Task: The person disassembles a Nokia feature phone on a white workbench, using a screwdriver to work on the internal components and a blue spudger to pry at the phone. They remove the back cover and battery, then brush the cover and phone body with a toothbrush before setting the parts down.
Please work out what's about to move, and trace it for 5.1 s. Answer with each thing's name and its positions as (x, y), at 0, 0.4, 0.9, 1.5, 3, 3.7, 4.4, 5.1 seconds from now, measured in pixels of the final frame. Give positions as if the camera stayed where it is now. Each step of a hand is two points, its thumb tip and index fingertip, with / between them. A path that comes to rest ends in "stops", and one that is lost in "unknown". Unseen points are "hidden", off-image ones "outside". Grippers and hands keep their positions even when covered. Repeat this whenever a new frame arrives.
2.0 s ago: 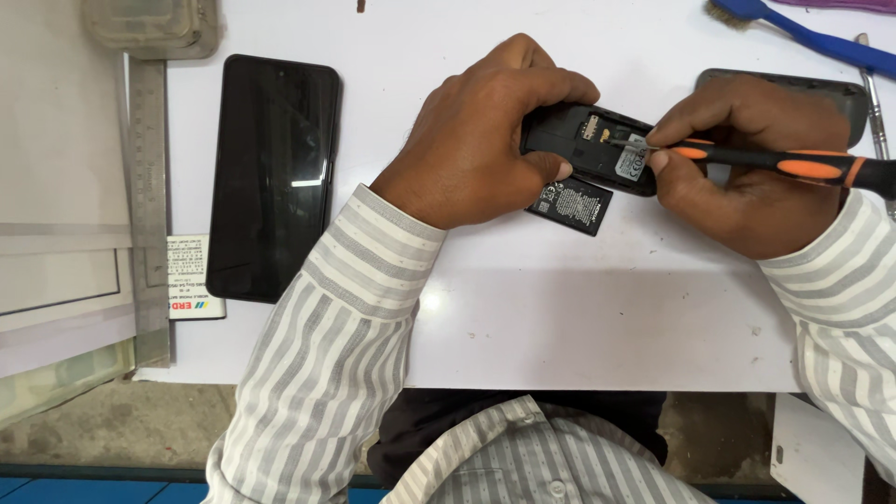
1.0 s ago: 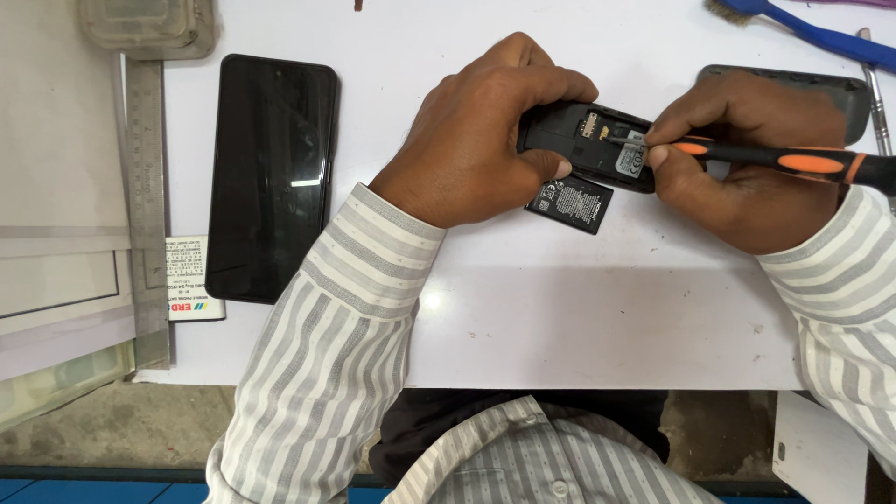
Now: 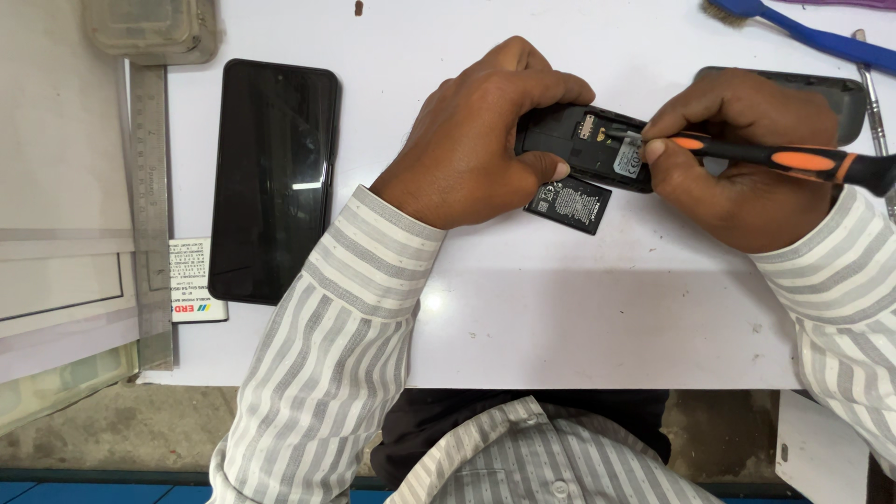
black Nokia feature phone: (591, 147) (592, 145) (591, 140) (591, 140) (593, 145) (602, 138) (604, 132) (603, 126)
orange and black screwdriver: (763, 154) (757, 151) (743, 146) (748, 149) (748, 153) (778, 128) (797, 70) (793, 67)
left hand: (566, 178)/(585, 105) (559, 173)/(575, 94) (464, 71)/outside (583, 143)/(550, 48) (573, 170)/(568, 100) (576, 171)/(574, 104) (578, 158)/(583, 94) (572, 159)/(577, 102)
right hand: (651, 148)/(664, 137) (654, 144)/(664, 137) (647, 144)/(660, 134) (652, 145)/(663, 135) (651, 150)/(660, 141) (690, 105)/(701, 95) (700, 75)/(699, 90) (684, 84)/(688, 97)

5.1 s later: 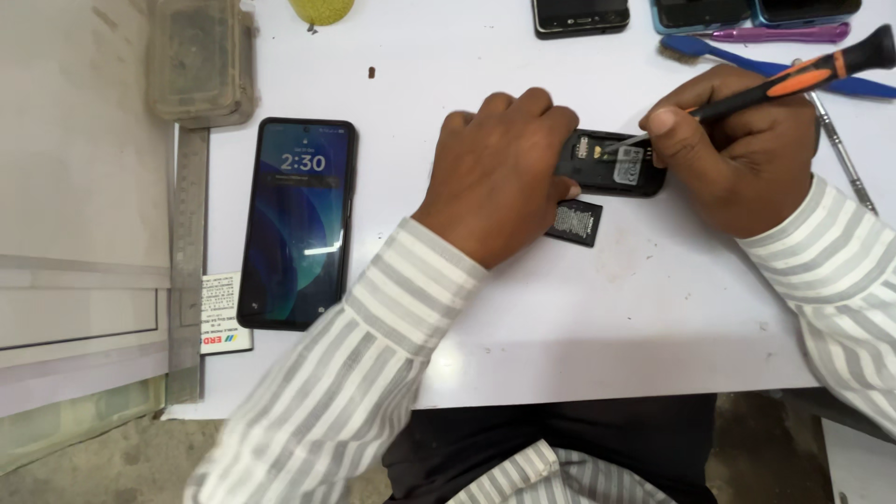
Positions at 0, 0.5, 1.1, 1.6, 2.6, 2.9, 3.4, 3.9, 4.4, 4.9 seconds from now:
black Nokia feature phone: (592, 160) (600, 173) (595, 177) (594, 177) (597, 178) (597, 178) (588, 178) stops
orange and black screwdriver: (753, 95) (759, 147) (753, 167) (751, 160) (750, 150) (753, 156) (732, 163) (731, 169) (731, 173) (729, 156)
left hand: (568, 192)/(566, 141) (573, 206)/(579, 145) (569, 218)/(579, 145) (568, 214)/(582, 135) (572, 221)/(580, 137) (572, 221)/(579, 138) (574, 218)/(547, 170) (594, 220)/(557, 179) stops
right hand: (660, 118)/(666, 130) (679, 157)/(680, 145) (661, 178)/(672, 162) (659, 170)/(671, 156) (661, 155)/(678, 150) (666, 166)/(674, 154) (642, 172)/(657, 155) (641, 173)/(655, 159) (649, 179)/(653, 160) (636, 167)/(646, 156)

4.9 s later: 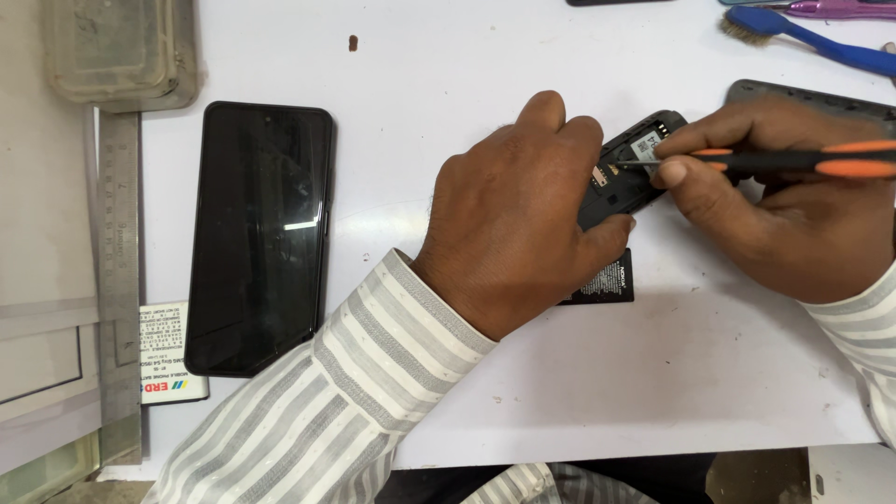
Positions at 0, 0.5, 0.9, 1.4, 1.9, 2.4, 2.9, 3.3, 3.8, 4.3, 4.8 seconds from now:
orange and black screwdriver: (780, 161) (778, 178) (783, 183) (776, 179) (784, 172) (772, 214) (780, 214) (776, 212) (776, 210) (784, 206) (784, 209)
right hand: (666, 167)/(677, 154) (666, 175)/(672, 171) (667, 171)/(674, 177) (664, 171)/(669, 171) (665, 166)/(673, 169) (656, 184)/(675, 182) (665, 181)/(682, 189) stops

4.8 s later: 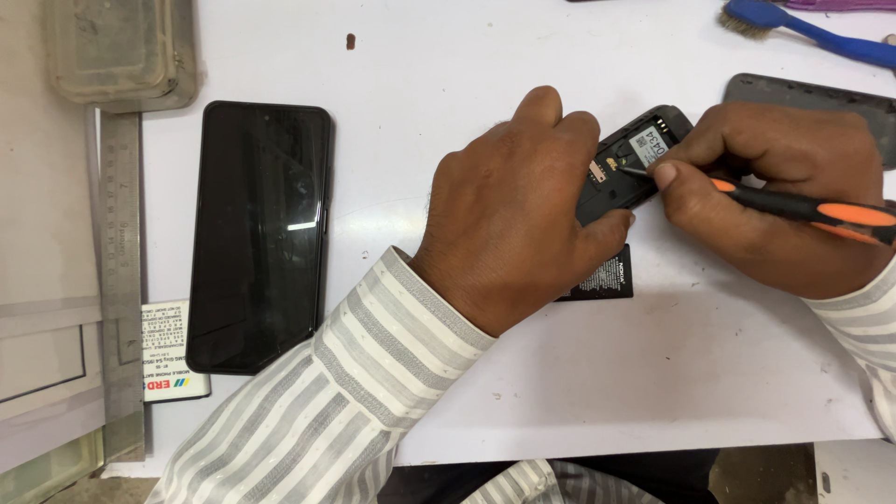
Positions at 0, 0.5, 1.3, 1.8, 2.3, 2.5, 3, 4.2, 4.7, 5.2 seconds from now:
orange and black screwdriver: (784, 204) (770, 204) (838, 147) (803, 150) (816, 142) (811, 144) (805, 143) (787, 173) (831, 120) (879, 44)
left hand: (613, 221)/(573, 175) (616, 220)/(572, 175) (584, 208)/(593, 135) (586, 215)/(598, 143) (585, 218)/(595, 143) (586, 217)/(596, 142) (583, 218)/(593, 144) (585, 223)/(589, 146) (585, 218)/(589, 141) (586, 227)/(571, 162)
right hand: (662, 177)/(680, 182) (658, 182)/(668, 177) (750, 131)/(728, 134) (685, 157)/(700, 157) (702, 143)/(717, 154) (699, 142)/(717, 152) (693, 145)/(712, 155) (667, 196)/(677, 169) (726, 123)/(730, 114) (788, 36)/(787, 76)

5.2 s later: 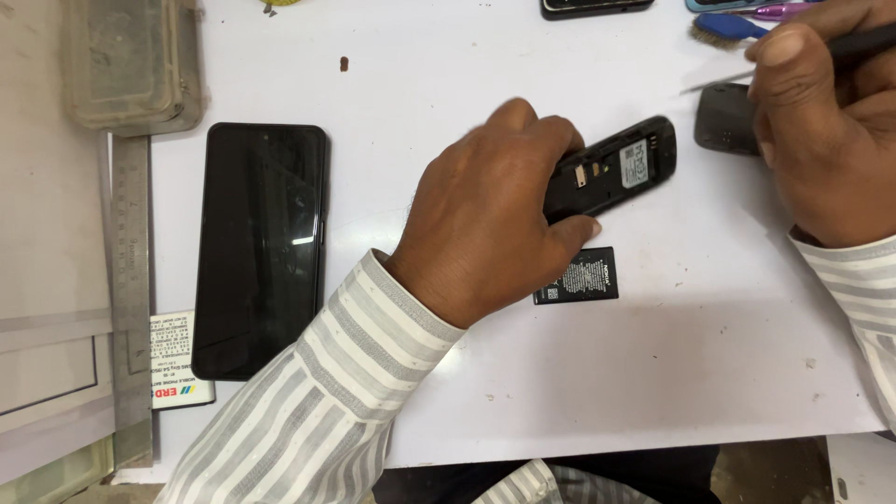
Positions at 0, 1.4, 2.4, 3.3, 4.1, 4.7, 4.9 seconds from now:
black Nokia feature phone: (594, 176) (531, 49) (576, 84) (584, 107) (581, 138) (514, 115) (515, 123)
orange and black screwdriver: (848, 48) (648, 160) stops
black Nokia battery: (578, 276) (587, 280) (669, 164) (635, 181) (820, 70) (775, 69) (765, 92)
left hand: (580, 232)/(562, 169) (473, 47)/(551, 60) (634, 154)/(601, 151) (669, 199)/(633, 131) (543, 88)/(593, 126) (487, 43)/(523, 75) (470, 48)/(542, 71)
right hand: (765, 42)/(769, 80) (607, 312)/(604, 264) (681, 165)/(673, 141) (651, 210)/(638, 168) (786, 85)/(816, 43) (743, 89)/(763, 59) (738, 107)/(750, 73)

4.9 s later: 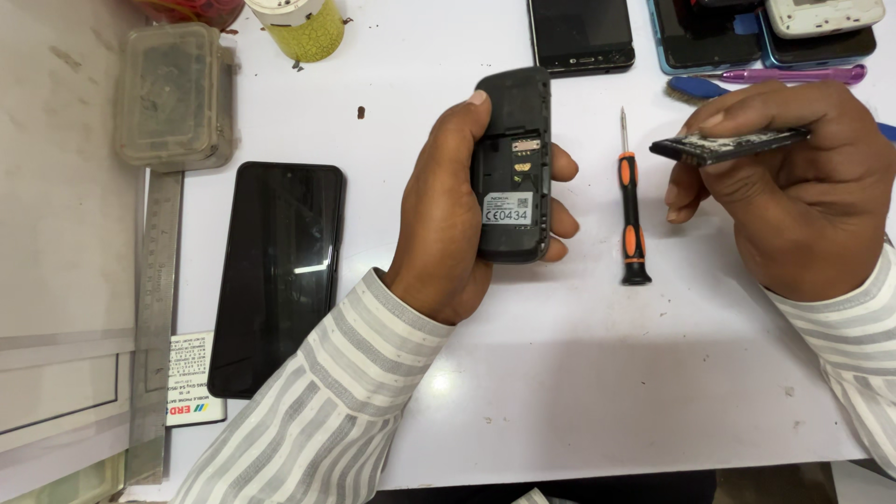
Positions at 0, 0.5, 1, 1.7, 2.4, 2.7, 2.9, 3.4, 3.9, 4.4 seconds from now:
black Nokia feature phone: (512, 165) (542, 170) (548, 139) (608, 161) (617, 169) (619, 175) (622, 179) (612, 170) (626, 164) (604, 158)
black Nokia battery: (728, 144) (723, 149) (700, 144) (659, 176) (616, 201) (607, 211) (607, 216) (602, 202) hidden hidden
left hand: (472, 101)/(537, 120) (504, 113)/(545, 62) (508, 117)/(533, 58) (574, 160)/(604, 137) (585, 164)/(617, 152) (596, 170)/(624, 169) (598, 172)/(627, 177) (581, 169)/(618, 159) (611, 193)/(596, 124) (572, 172)/(584, 155)
right hand: (712, 154)/(720, 126) (717, 169)/(713, 138) (714, 142)/(703, 108) (695, 172)/(728, 124) (640, 207)/(655, 160) (620, 209)/(636, 163) (620, 210)/(647, 172) (625, 191)/(700, 140) (648, 192)/(664, 167) (644, 194)/(629, 173)

